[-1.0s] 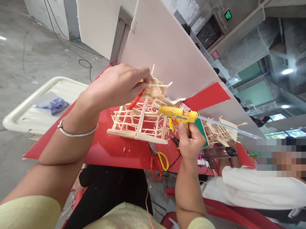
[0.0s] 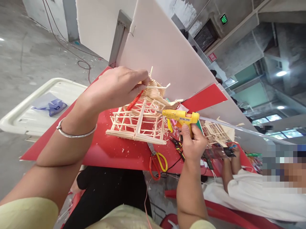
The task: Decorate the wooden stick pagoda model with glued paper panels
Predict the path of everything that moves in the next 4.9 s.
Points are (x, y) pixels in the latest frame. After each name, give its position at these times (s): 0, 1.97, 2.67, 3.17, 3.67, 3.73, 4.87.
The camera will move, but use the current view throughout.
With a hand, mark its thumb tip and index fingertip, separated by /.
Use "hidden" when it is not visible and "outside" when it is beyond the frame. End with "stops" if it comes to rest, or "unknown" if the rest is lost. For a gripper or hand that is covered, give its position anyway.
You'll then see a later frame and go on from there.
yellow hot glue gun: (182, 117) (180, 122) (177, 129) (184, 122) (185, 123) (185, 123) (182, 107)
left hand: (142, 85)/(150, 86) (144, 84)/(147, 87) (143, 88)/(152, 86) (144, 84)/(146, 85) (141, 84)/(145, 87) (141, 84)/(144, 88) (138, 90)/(150, 87)
right hand: (183, 126)/(183, 122) (177, 131)/(180, 130) (173, 137)/(177, 134) (179, 132)/(180, 130) (180, 134)/(182, 132) (180, 134)/(183, 131) (184, 117)/(189, 113)

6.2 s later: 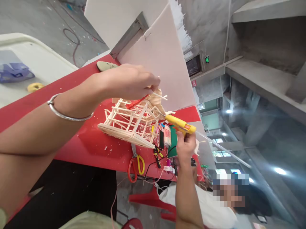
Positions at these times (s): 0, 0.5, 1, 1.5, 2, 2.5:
yellow hot glue gun: (182, 125) (167, 125) (166, 125) (170, 128) (173, 132) (177, 132)
thin wooden stick: (157, 94) (160, 95) (159, 95) (165, 101) (162, 109) (162, 111)
left hand: (149, 90)/(154, 93) (151, 90)/(151, 91) (149, 87)/(150, 90) (156, 93)/(151, 98) (151, 100)/(152, 105) (150, 101)/(150, 106)
right hand: (178, 131)/(182, 130) (167, 131)/(164, 129) (166, 132)/(163, 128) (167, 135)/(165, 135) (169, 140)/(174, 139) (172, 139)/(177, 136)

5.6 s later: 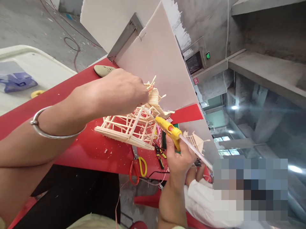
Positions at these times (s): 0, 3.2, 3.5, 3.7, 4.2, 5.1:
yellow hot glue gun: (169, 129) (159, 129) (166, 139) (177, 153) (155, 163) (157, 157)
thin wooden stick: hidden hidden (172, 97) (186, 113) (148, 167) (147, 153)
right hand: (168, 137)/(175, 131) (161, 137)/(167, 131) (171, 148)/(173, 144) (181, 163)/(179, 158) (158, 176)/(155, 171) (161, 165)/(160, 160)

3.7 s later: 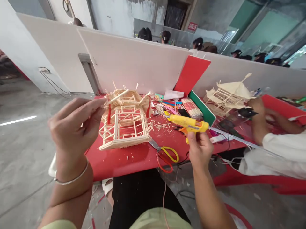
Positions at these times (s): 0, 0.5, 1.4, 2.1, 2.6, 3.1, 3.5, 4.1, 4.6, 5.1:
yellow hot glue gun: (189, 124) (180, 144) (181, 137) stops
long red paper strip: hidden (91, 153) (91, 153) (91, 153) (90, 143) (64, 169) (138, 184) (142, 177) (149, 175) (119, 115)
thin wooden stick: (117, 97) (163, 155) (163, 142) stops
left hand: (102, 112)/(105, 103) (155, 161)/(157, 159) (161, 145)/(162, 142) (93, 149)/(92, 148) (91, 146)/(88, 145) (70, 162)/(74, 156) (136, 178)/(135, 180) (142, 175)/(136, 184) (142, 172)/(136, 182) (114, 113)/(111, 118)
right hand: (188, 133)/(189, 128) (185, 156)/(184, 153) (184, 144)/(185, 140) (161, 154)/(159, 147) (157, 157)/(154, 151) (156, 165)/(152, 159) (142, 175)/(144, 181) (160, 160)/(158, 165) (154, 162)/(159, 170) (137, 112)/(144, 122)

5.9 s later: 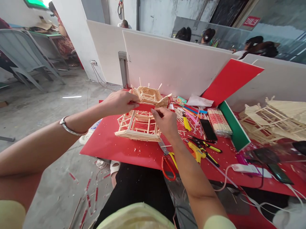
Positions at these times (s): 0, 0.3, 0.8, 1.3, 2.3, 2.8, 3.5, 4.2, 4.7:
red and yellow handled scissors: (168, 158) (168, 158) (168, 158) (168, 158) (178, 175) (175, 193) (171, 189) (169, 180) (171, 163)
long red paper strip: (137, 106) (137, 106) (137, 105) (132, 116) (147, 172) (156, 177) (152, 179) (143, 165) (117, 144)
left hand: (136, 105)/(134, 107) (134, 105)/(134, 108) (135, 105)/(134, 108) (133, 115)/(129, 114) (151, 160)/(149, 163) (160, 166)/(158, 168) (159, 166)/(156, 169) (147, 157)/(147, 160) (125, 148)/(128, 144)
right hand: (151, 109)/(153, 114) (151, 108)/(153, 114) (151, 108)/(153, 114) (179, 125)/(176, 125) (179, 180)/(175, 175) (168, 196)/(167, 177) (164, 190)/(163, 176) (162, 179)/(163, 175) (173, 167)/(174, 156)

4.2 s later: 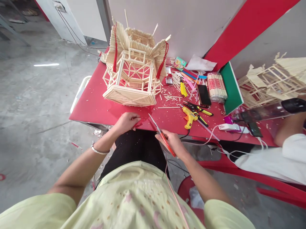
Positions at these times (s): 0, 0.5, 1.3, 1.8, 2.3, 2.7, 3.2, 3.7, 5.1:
red and yellow handled scissors: (162, 135) (165, 122) (163, 122) (163, 122) (163, 122) (163, 122) (163, 122) (165, 122) (154, 138)
long red paper strip: (136, 124) (107, 106) stops
small red paper panel: (151, 123) (151, 123) (144, 111) (147, 76) (134, 54) (135, 53) (142, 66) (144, 120) (144, 120)
left hand: (141, 120)/(141, 122) (118, 112)/(121, 109) (147, 120)/(150, 118) (133, 77)/(131, 76) (127, 55)/(122, 58) (125, 53)/(119, 59) (133, 66)/(127, 71) (147, 119)/(143, 121) (145, 118)/(142, 119)
right hand: (156, 136)/(157, 134) (167, 128)/(168, 119) (152, 99)/(155, 101) (159, 73)/(162, 70) (140, 63)/(144, 53) (142, 60)/(143, 51) (150, 78)/(155, 66) (169, 131)/(170, 120) (149, 140)/(148, 133)

